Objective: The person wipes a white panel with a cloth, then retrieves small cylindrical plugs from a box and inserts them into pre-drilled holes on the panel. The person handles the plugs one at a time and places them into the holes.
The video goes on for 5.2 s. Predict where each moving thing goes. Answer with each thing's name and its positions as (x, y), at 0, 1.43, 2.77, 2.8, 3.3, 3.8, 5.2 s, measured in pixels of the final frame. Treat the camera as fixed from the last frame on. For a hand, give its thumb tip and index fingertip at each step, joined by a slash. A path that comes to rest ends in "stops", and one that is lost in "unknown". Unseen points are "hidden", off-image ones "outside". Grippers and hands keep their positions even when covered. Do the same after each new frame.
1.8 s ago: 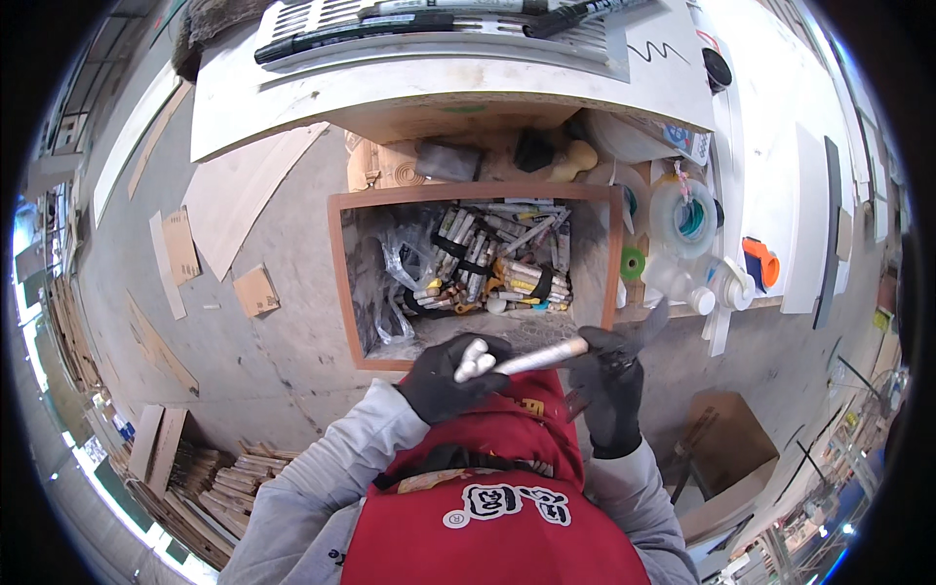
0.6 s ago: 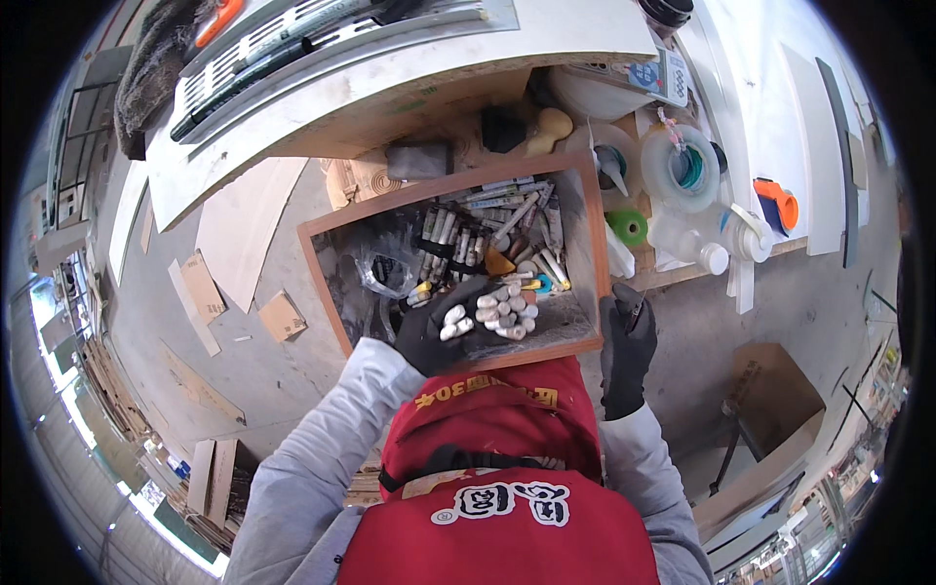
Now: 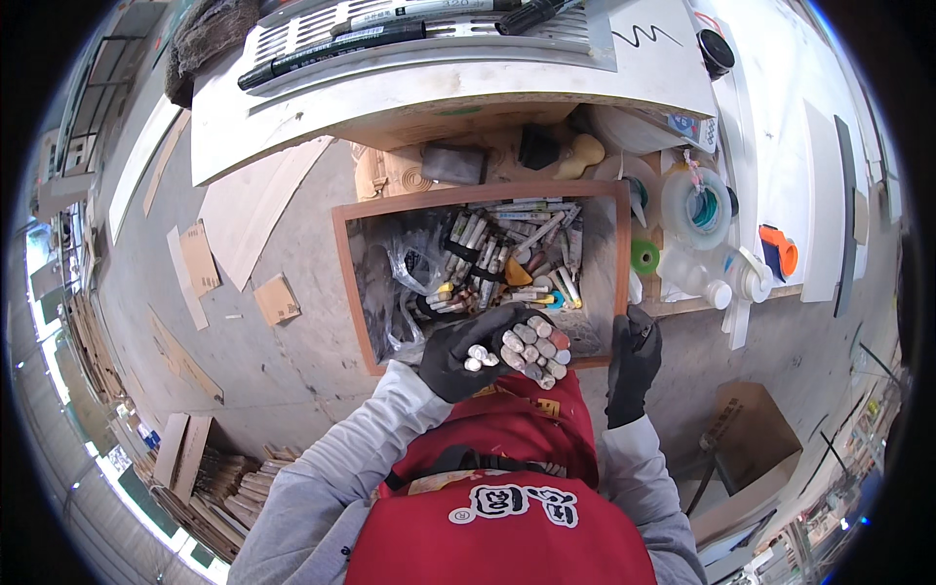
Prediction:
bunch of three white wax sticks: (480, 358) (489, 368) (486, 362) (486, 362) (487, 367) (477, 369) (567, 306)
thin-bladed knife: (638, 325) (633, 326) (582, 361) (582, 361) (583, 361) (573, 362) (638, 339)
strapped bundle of pale wax sticks: (535, 350) (548, 362) (543, 357) (543, 358) (546, 362) (523, 389) (562, 242)
left hand: (507, 365)/(511, 316) (517, 367)/(522, 326) (518, 335)/(518, 368) (518, 335)/(518, 368) (518, 339)/(522, 374) (504, 395)/(512, 375) (553, 314)/(572, 296)
right hand: (620, 320)/(628, 311) (619, 321)/(627, 312) (566, 316)/(542, 303) (568, 316)/(543, 303) (573, 322)/(546, 315) (531, 388)/(551, 325) (604, 334)/(623, 315)

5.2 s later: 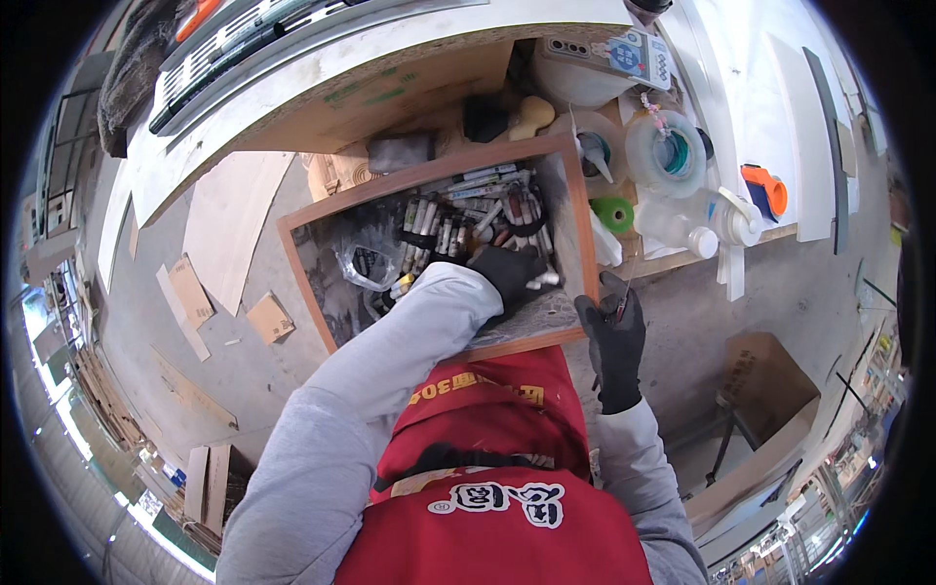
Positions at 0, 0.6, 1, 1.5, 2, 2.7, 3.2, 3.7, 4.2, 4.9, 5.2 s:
bunch of three white wax sticks: (543, 279) (547, 280) (549, 281) (470, 281) (448, 316) (453, 276) (434, 277) (418, 279) (506, 266) (383, 342) (393, 337)
thin-bladed knife: (620, 304) (616, 303) (618, 301) (615, 300) (622, 296) (619, 299) (621, 301) (617, 303) (627, 301) (632, 293) (633, 290)
strapped bundle of pale wax sticks: (524, 219) (524, 219) (524, 219) (524, 219) (524, 219) (524, 219) (520, 202) (450, 275) (535, 248) stops
few loose yellow and brown wax sticks: hidden (538, 260) (525, 265) (502, 273) (493, 313) (491, 274) (529, 257) (529, 257) hidden hidden hidden
left hand: (529, 289)/(546, 267) (507, 284)/(516, 245) (541, 286)/(554, 260) (511, 302)/(510, 282) (479, 304)/(498, 291) (489, 268)/(493, 273) (528, 222)/(499, 195) (458, 279)/(430, 260) (523, 283)/(504, 258) (383, 354)/(375, 327) (390, 345)/(389, 318)
right hand: (581, 303)/(601, 280) (579, 304)/(602, 279) (578, 302)/(600, 278) (578, 302)/(597, 280) (584, 298)/(600, 277) (581, 300)/(601, 277) (581, 300)/(601, 277) (580, 302)/(599, 279) (590, 301)/(605, 276) (597, 297)/(612, 274) (598, 297)/(613, 275)

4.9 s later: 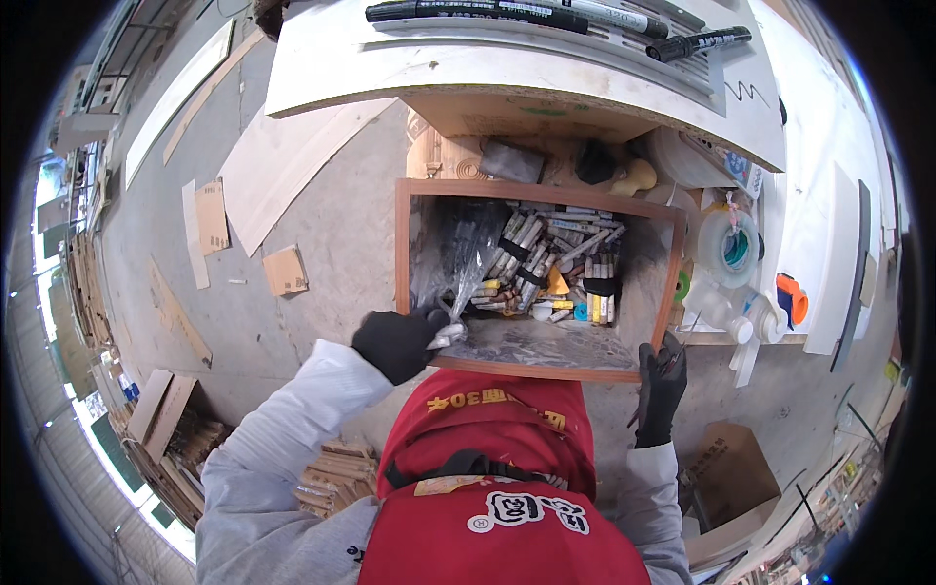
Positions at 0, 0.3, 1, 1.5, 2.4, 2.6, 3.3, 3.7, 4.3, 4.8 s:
bunch of three white wax sticks: (448, 335) (458, 333) (668, 361) (661, 370) (634, 449) (617, 447) (515, 428) (458, 377) (447, 370) (448, 339)
thin-bladed knife: (673, 355) (675, 353) (703, 324) (703, 327) (508, 247) (512, 241) (583, 242) (580, 232) (487, 284) (556, 285)
strapped bundle of brown and orange wax sticks: (513, 249) (513, 249) (513, 249) (513, 249) (513, 249) (513, 249) (513, 249) (513, 249) (486, 294) (497, 306)
clear plastic bag of pens: (459, 260) (458, 261) (577, 284) (590, 296) (580, 340) (563, 336) (533, 284) stops
left hand: (444, 346)/(443, 317) (453, 340)/(458, 313) (660, 383)/(671, 346) (647, 386)/(658, 353) (621, 446)/(641, 429) (605, 445)/(625, 427) (510, 438)/(530, 401) (481, 380)/(474, 358) (473, 367)/(463, 347) (486, 352)/(464, 296)
right hand: (644, 350)/(660, 335) (645, 351)/(660, 335) (682, 355)/(670, 335) (684, 359)/(675, 340) (528, 273)/(516, 234) (527, 262)/(519, 234) (595, 267)/(592, 234) (589, 255)/(591, 223) (483, 312)/(503, 269) (524, 348)/(530, 292)

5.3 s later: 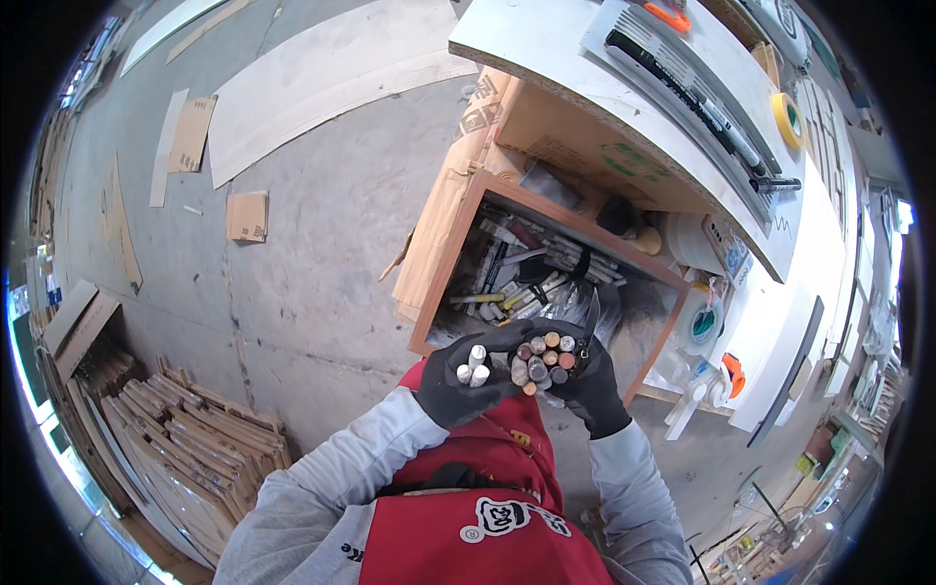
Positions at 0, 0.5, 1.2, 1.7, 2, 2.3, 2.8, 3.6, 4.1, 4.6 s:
bunch of three white wax sticks: (472, 367) (478, 379) (482, 379) (418, 303) (405, 301) (393, 307) (383, 308) stops
strapped bundle of brown and orange wax sticks: (543, 363) (545, 372) (552, 365) (590, 317) (583, 307) (538, 295) (545, 308) (553, 313) (553, 312) (553, 301)
left hand: (511, 388)/(517, 331) (514, 398)/(520, 343) (525, 392)/(532, 341) (447, 289)/(440, 272) (430, 279)/(428, 268) (401, 271)/(407, 262) (384, 276)/(392, 256) (373, 277)/(385, 258) (375, 275)/(387, 259) (381, 274)/(390, 255)
right hand: (536, 379)/(540, 329) (545, 380)/(538, 329) (565, 362)/(559, 354) (569, 361)/(559, 326) (570, 353)/(559, 328) (548, 353)/(548, 333) (554, 345)/(562, 344) (560, 345)/(567, 341) (560, 345)/(567, 341) (565, 337)/(572, 335)

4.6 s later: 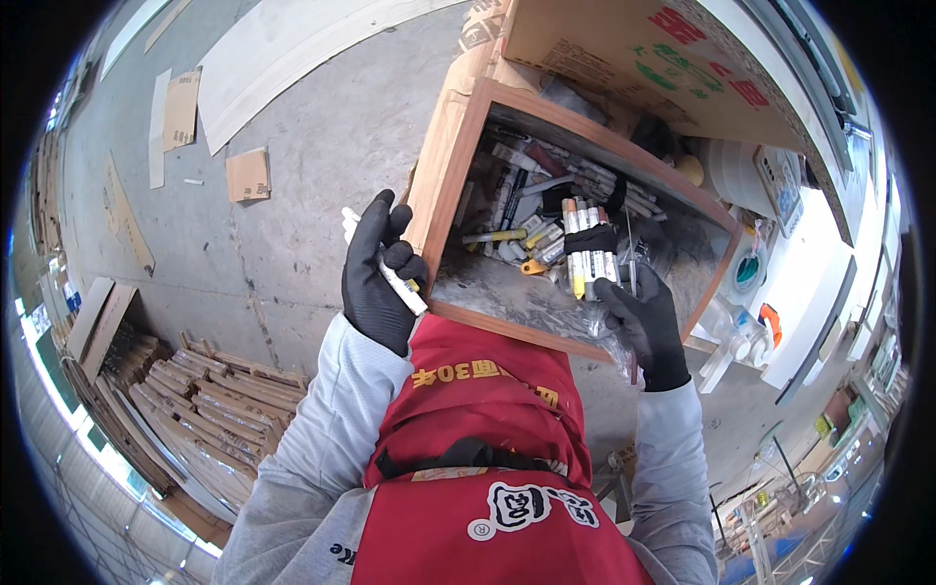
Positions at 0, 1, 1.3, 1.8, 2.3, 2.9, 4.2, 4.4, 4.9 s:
bunch of three white wax sticks: (380, 259) (379, 258) (380, 257) (379, 256) (380, 258) (376, 258) (530, 216) (547, 212) (509, 161)
thin-bladed knife: (633, 275) (546, 255) (621, 249) (654, 261) (666, 301) (464, 261) (693, 318) stops
strapped bundle of brown and orange wax sticks: (589, 246) (501, 193) stops
clear plastic bag of pens: (632, 263) (632, 263) (632, 263) (632, 263) (626, 273) (517, 204) (482, 181) (471, 172) (448, 132)
left hand: (373, 219)/(382, 195) (375, 221)/(384, 195) (376, 221)/(384, 194) (373, 220)/(384, 194) (375, 223)/(384, 194) (376, 220)/(383, 194) (556, 246)/(556, 196) (553, 232)/(553, 191) (514, 186)/(501, 116)
right hand: (600, 283)/(608, 280) (542, 287)/(546, 271) (603, 281)/(607, 262) (629, 312)/(665, 269) (644, 319)/(655, 306) (482, 296)/(492, 258) (686, 310)/(693, 311) stops

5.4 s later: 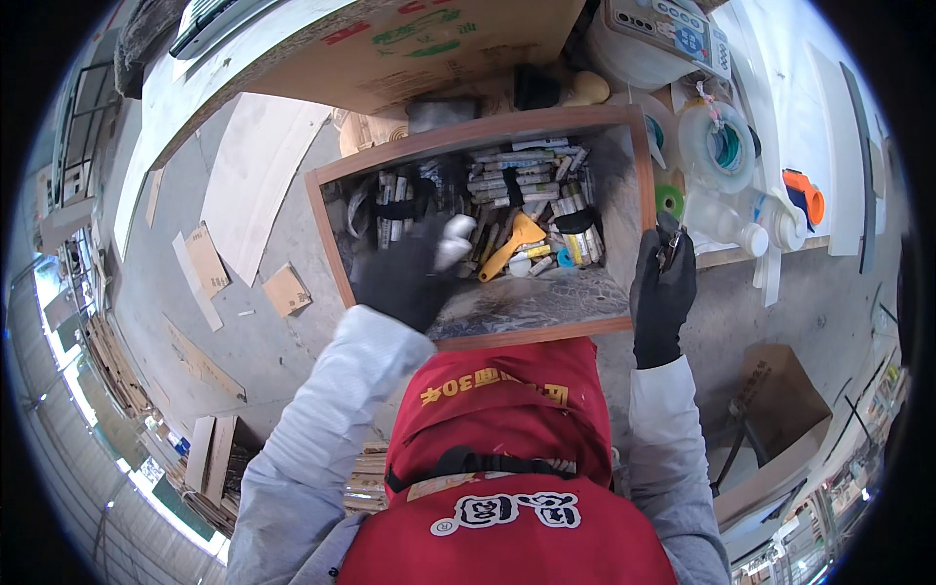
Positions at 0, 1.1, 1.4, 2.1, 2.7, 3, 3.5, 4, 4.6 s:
bunch of three white wax sticks: (453, 243) hidden hidden (478, 205) (343, 290) (384, 359) (311, 388) (286, 394) (285, 398)
thin-bladed knife: (674, 241) hidden hidden hidden hidden (640, 363) (503, 325) hidden hidden
single yellow wax stick: hidden hidden hidden hidden (516, 230) (516, 365) (389, 363) (316, 388) (312, 400)
left hand: (460, 248)/(449, 216) (512, 239)/(498, 219) (512, 228)/(504, 209) (524, 223)/(509, 217) (470, 312)/(475, 306) (489, 391)/(439, 332) (371, 412)/(339, 375) (289, 393)/(314, 355) (287, 404)/(306, 370)
right hand: (651, 235)/(664, 224) (634, 242)/(645, 251) (627, 232)/(634, 236) (558, 264)/(563, 222) (526, 299)/(540, 244) (484, 400)/(466, 347) (449, 364)/(425, 320) (522, 227)/(514, 206) (551, 214)/(534, 195)

